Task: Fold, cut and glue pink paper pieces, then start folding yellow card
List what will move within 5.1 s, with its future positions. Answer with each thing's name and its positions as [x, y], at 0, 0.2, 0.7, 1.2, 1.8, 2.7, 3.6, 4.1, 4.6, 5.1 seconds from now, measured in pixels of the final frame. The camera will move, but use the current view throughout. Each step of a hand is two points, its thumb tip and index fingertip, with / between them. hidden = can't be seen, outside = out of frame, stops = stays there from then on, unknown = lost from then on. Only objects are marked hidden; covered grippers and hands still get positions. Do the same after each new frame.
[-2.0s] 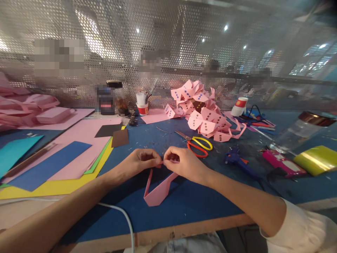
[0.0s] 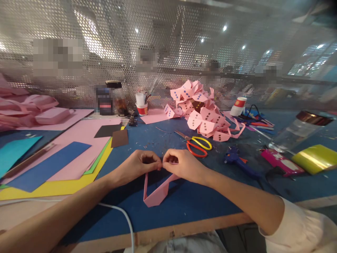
pink paper glasses: [160, 191] [159, 193] [162, 193] [162, 193] [162, 194] [165, 199] [163, 190] [164, 175] [165, 171] [166, 169]
left hand: [163, 165]/[160, 168] [162, 165]/[160, 169] [162, 165]/[162, 168] [161, 163]/[161, 166] [157, 164]/[160, 166] [156, 161]/[158, 163] [158, 155]/[160, 152] [154, 148]/[152, 149] [158, 157]/[148, 165] [156, 161]/[149, 171]
right hand: [165, 164]/[165, 166] [165, 163]/[164, 167] [166, 162]/[165, 166] [166, 162]/[165, 165] [166, 161]/[164, 165] [164, 161]/[162, 163] [167, 155]/[165, 158] [171, 147]/[170, 146] [171, 147]/[171, 144] [174, 142]/[172, 147]

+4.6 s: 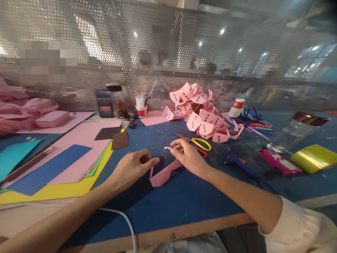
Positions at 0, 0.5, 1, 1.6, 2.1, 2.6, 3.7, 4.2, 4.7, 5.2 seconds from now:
pink paper glasses: [165, 173] [167, 171] [165, 170] [163, 167] [165, 180] [166, 182] [165, 183] [166, 183] [165, 188] [165, 189]
left hand: [158, 158]/[148, 167] [156, 163]/[149, 173] [156, 163]/[147, 172] [155, 158]/[149, 165] [157, 165]/[153, 171] [160, 165]/[155, 172] [164, 162]/[163, 165] [163, 163]/[163, 165] [166, 161]/[165, 165] [165, 161]/[165, 164]
right hand: [171, 149]/[171, 146] [174, 143]/[171, 149] [174, 143]/[172, 151] [174, 148]/[173, 154] [170, 148]/[166, 151] [166, 163]/[165, 163] [167, 161]/[167, 161] [168, 160]/[168, 162] [168, 153]/[165, 158] [167, 156]/[165, 158]

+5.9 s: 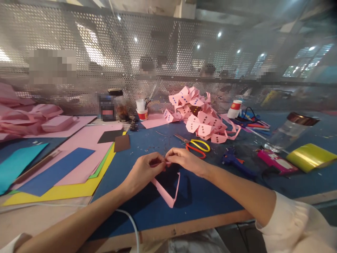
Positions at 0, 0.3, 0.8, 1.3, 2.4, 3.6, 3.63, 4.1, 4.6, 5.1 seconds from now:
right hand: [167, 158]/[165, 160] [167, 158]/[166, 161] [168, 158]/[166, 160] [168, 161]/[166, 161] [168, 162]/[168, 163] [166, 164]/[165, 161] [165, 164]/[165, 161] [166, 165]/[165, 162] [166, 164]/[165, 162] [167, 162]/[167, 162]

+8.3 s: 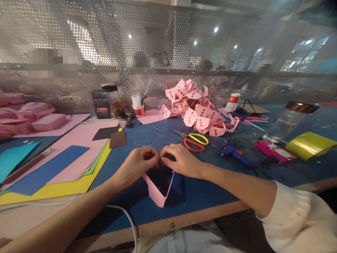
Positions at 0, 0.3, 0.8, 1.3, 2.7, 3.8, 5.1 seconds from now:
pink paper glasses: [155, 190] [157, 186] [157, 187] [158, 186] [155, 186] [156, 174] [157, 160]
left hand: [160, 157]/[159, 161] [159, 155]/[158, 160] [160, 156]/[159, 160] [160, 156]/[160, 160] [159, 152]/[158, 156] [155, 146]/[153, 150] [148, 153]/[149, 156]
right hand: [162, 159]/[163, 161] [162, 156]/[161, 160] [163, 159]/[162, 160] [162, 159]/[162, 161] [163, 150]/[161, 158] [157, 177]/[168, 173] [172, 152]/[176, 152]

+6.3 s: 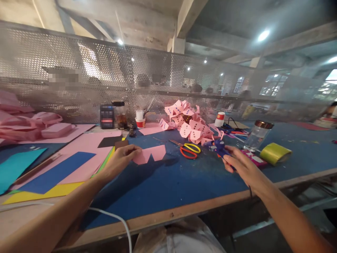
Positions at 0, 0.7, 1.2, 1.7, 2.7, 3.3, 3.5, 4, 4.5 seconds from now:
pink paper glasses: [150, 153] [145, 146] [142, 149] stops
blue hot glue gun: [220, 148] [170, 131] [169, 147] [165, 150] [163, 151] stops
left hand: [142, 151]/[141, 155] [138, 145]/[139, 150] [133, 147]/[133, 151] [133, 146]/[133, 149] [134, 147]/[134, 152] stops
right hand: [225, 155]/[222, 151] [165, 137]/[163, 140] [163, 152]/[163, 152] [161, 155]/[165, 157] [160, 155]/[165, 158] [160, 155]/[167, 158] stops

